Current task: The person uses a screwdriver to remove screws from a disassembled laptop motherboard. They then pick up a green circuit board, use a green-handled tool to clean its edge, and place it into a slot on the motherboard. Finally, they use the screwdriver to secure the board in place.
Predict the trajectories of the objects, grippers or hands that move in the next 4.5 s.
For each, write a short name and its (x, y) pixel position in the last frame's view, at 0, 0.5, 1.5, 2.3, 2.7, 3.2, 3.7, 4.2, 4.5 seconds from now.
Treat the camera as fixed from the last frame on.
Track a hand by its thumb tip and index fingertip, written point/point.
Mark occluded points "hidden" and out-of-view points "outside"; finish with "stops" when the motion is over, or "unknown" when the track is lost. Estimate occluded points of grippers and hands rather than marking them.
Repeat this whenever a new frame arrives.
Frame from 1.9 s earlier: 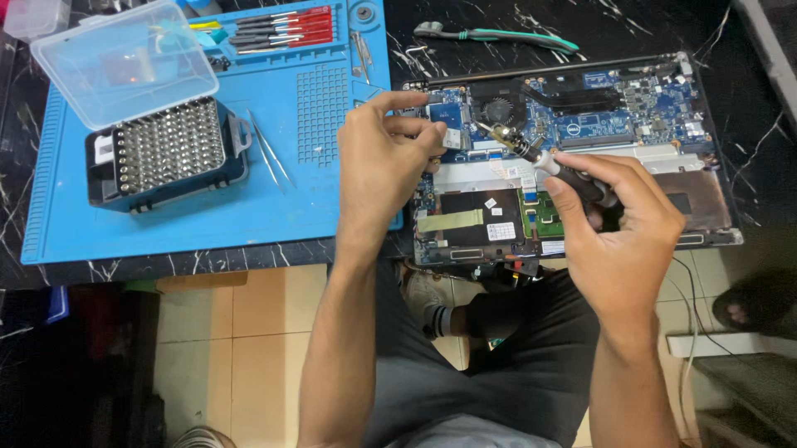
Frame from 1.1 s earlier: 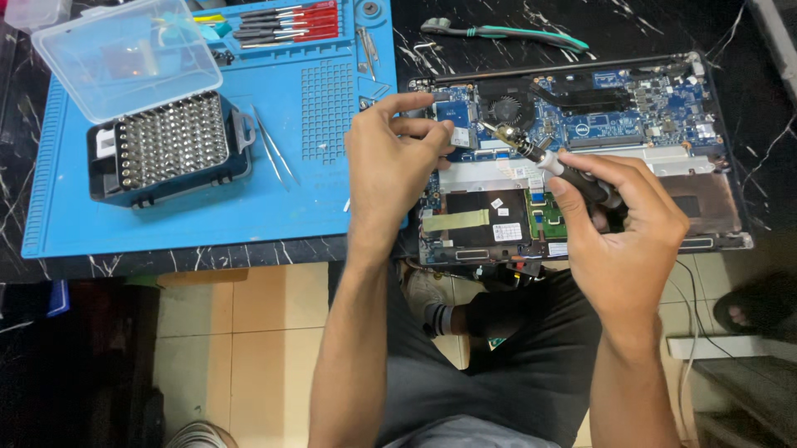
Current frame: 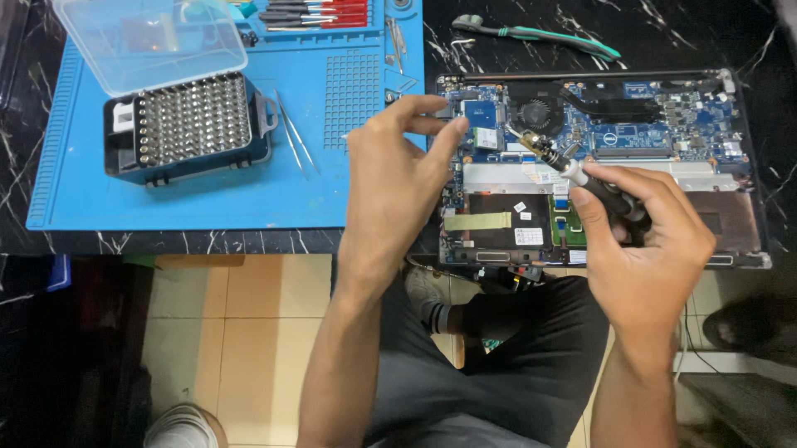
black and white screwdriver: (580, 175) (521, 189) (584, 187) (612, 175) (581, 182) (560, 175) (553, 170) (528, 180) (539, 165)
small metal bracket: (369, 192) (365, 188) hidden hidden (516, 197) (524, 182) (528, 171) (510, 177) (501, 175)
left hand: (465, 120)/(452, 105) (362, 197)/(359, 176) (410, 175)/(439, 154) (489, 165)/(492, 146) (473, 216)/(522, 167) (515, 180)/(513, 162) (509, 199)/(527, 172) (493, 207)/(509, 184) (495, 193)/(497, 159)
right hand: (581, 181)/(589, 169) (523, 192)/(531, 184) (582, 190)/(596, 178) (601, 191)/(611, 161) (532, 193)/(537, 201) (535, 182)/(539, 209) (528, 177)/(520, 189) (506, 192)/(501, 203) (518, 176)/(524, 199)

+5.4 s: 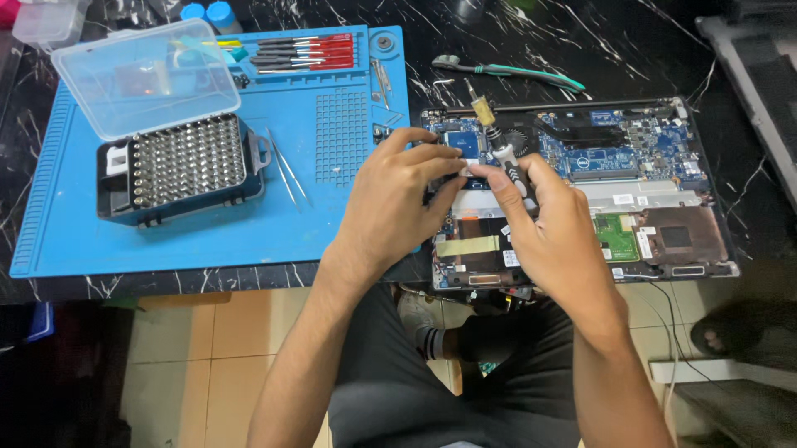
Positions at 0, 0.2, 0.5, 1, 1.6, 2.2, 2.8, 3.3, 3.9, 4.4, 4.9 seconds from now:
black and white screwdriver: (506, 154) (505, 154) (502, 152) (549, 132) (594, 113) (561, 123) (545, 124) (485, 120) (472, 105) (462, 114) (476, 111)
left hand: (460, 178)/(460, 164) (462, 179)/(463, 166) (462, 175)/(461, 168) (455, 177)/(459, 122) (458, 175)/(453, 124) (458, 175)/(453, 127) (459, 175)/(454, 128) (460, 177)/(451, 130) (457, 177)/(446, 132) (454, 177)/(447, 134) (457, 178)/(443, 140)
right hand: (490, 174)/(483, 182) (489, 174)/(474, 167) (487, 172)/(476, 167) (554, 151)/(552, 137) (602, 107)/(650, 76) (550, 118)/(587, 85) (538, 117)/(567, 86) (486, 131)/(488, 118) (437, 128)/(476, 85) (447, 135)/(450, 113) (436, 140)/(489, 92)

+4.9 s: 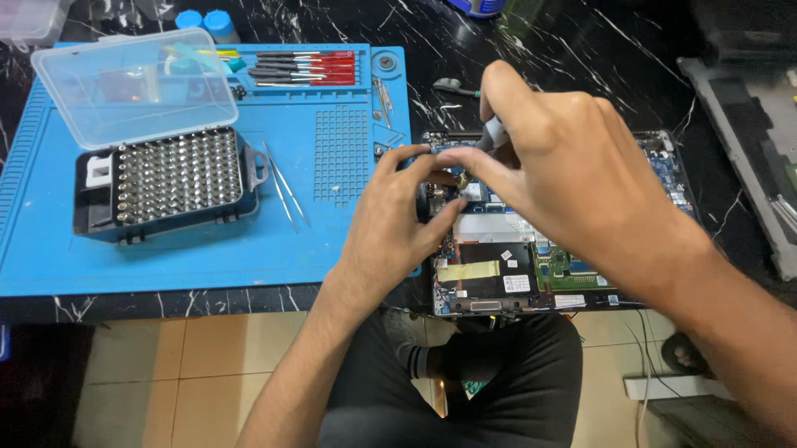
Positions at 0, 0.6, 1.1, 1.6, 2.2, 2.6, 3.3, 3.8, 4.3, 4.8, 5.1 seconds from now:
black and white screwdriver: (488, 139) (483, 144) (484, 142) (490, 138) (639, 195) (715, 258) (705, 286) (653, 306) (627, 323) (774, 255) (747, 224)
left hand: (461, 202)/(448, 163) (463, 201)/(455, 169) (462, 202)/(455, 164) (463, 205)/(458, 167) (456, 199)/(466, 167) (477, 208)/(483, 172) (504, 271)/(526, 201) (547, 290)/(565, 280) (566, 287)/(582, 281) (694, 319)/(697, 286) (739, 354)/(734, 317)
right hand: (445, 165)/(503, 122) (441, 152)/(492, 118) (469, 167)/(465, 134) (471, 155)/(491, 117) (611, 199)/(686, 181) (715, 246)/outside (717, 276)/(785, 297) (666, 305)/(719, 307) (633, 333)/(638, 324) (777, 265)/outside (752, 227)/(769, 235)

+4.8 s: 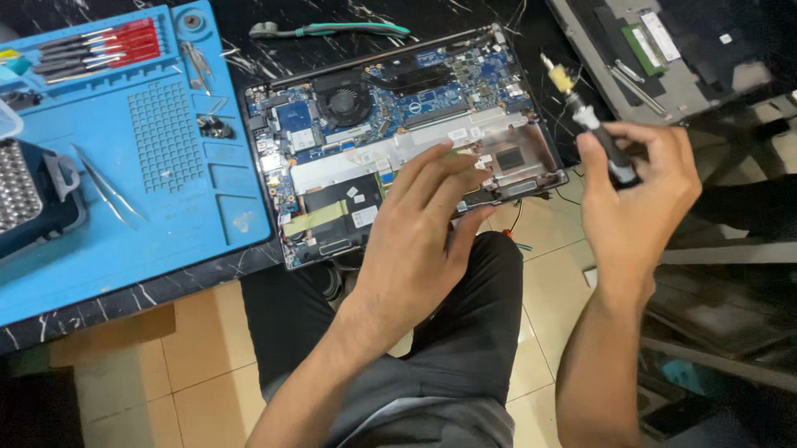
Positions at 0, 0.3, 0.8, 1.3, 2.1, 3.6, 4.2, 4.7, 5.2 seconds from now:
black and white screwdriver: (590, 124) (579, 100) (554, 93) stops
green RAM module: (643, 50) (643, 50) (643, 50) (643, 50) (662, 20) (373, 166) (228, 185) (219, 205) (252, 219)
green and grey toothbrush: (330, 29) (330, 29) (330, 29) (330, 29) (330, 29) (330, 29) (330, 29) outside (373, 209)
left hand: (490, 208)/(487, 175) (546, 231)/(538, 196) (579, 205)/(578, 156) (616, 197)/(620, 149) (581, 198)/(582, 151) (355, 201)/(354, 184) (194, 188)/(202, 173) (190, 213)/(180, 179) (233, 222)/(232, 187)
right hand: (588, 133)/(607, 131) (577, 102)/(594, 105) (653, 72)/(665, 66) (631, 63)/(670, 74) (674, 35)/(676, 45) (397, 162)/(411, 142) (336, 52)/(335, 46) (349, 1)/outside (394, 219)/(393, 199)

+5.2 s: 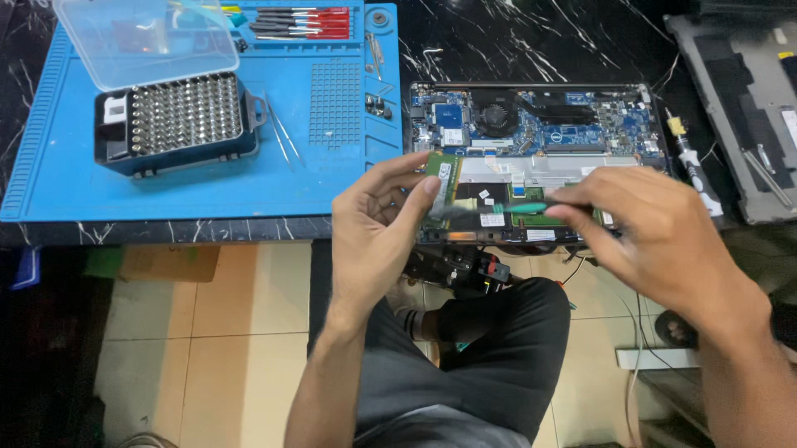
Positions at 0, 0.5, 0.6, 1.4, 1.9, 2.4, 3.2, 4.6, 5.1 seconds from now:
green RAM module: (440, 185) (446, 195) (446, 198) (426, 206) (423, 207) (420, 196) (458, 227) (490, 234) (519, 256)
green and grey toothbrush: (529, 208) (524, 222) (540, 190) (529, 187) (527, 191) (588, 160) (568, 211) (565, 48) (546, 57)
left hand: (435, 183)/(432, 155) (438, 187)/(440, 158) (439, 187)/(439, 158) (413, 195)/(415, 167) (411, 196)/(413, 168) (415, 205)/(416, 183) (443, 243)/(433, 254) (479, 219)/(486, 213) (513, 248)/(522, 228)
right hand: (551, 221)/(554, 204) (557, 228)/(560, 209) (570, 210)/(575, 192) (559, 208)/(567, 191) (552, 213)/(558, 194) (609, 181)/(614, 175) (596, 224)/(588, 207) (580, 58)/(585, 61) (558, 64)/(553, 56)

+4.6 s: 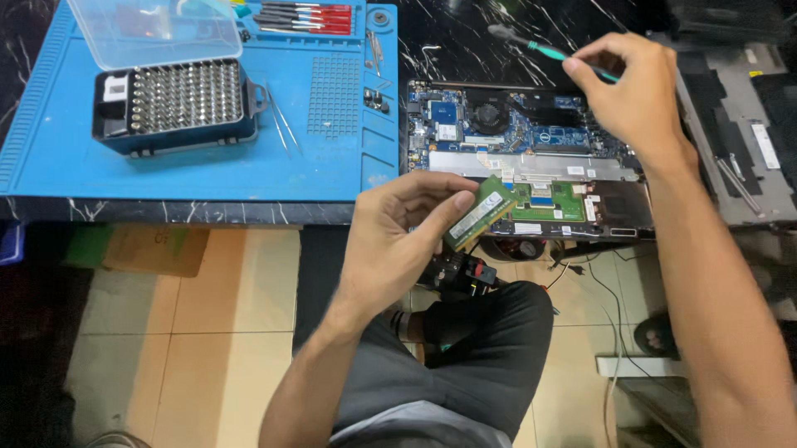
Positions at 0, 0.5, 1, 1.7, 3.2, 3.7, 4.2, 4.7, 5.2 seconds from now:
green RAM module: (479, 214) (506, 233) (529, 225) (551, 228) (587, 101) (608, 106) (606, 100) (585, 107) (569, 126)
green and grey toothbrush: (554, 53) (537, 61) stops
left hand: (470, 197)/(477, 193) (501, 222)/(511, 206) (532, 210)/(538, 190) (542, 216)/(545, 208) (569, 88)/(581, 84) (577, 100)/(580, 90) (589, 59)/(595, 56) (574, 91)/(585, 83) (550, 120)/(560, 113)
right hand: (568, 61)/(572, 65) (548, 64)/(543, 57) (558, 216)/(568, 208) (568, 226)/(577, 222) (610, 94)/(613, 85) (604, 117)/(592, 99) (609, 104)/(603, 85) (590, 111)/(591, 97) (581, 118)/(578, 111)

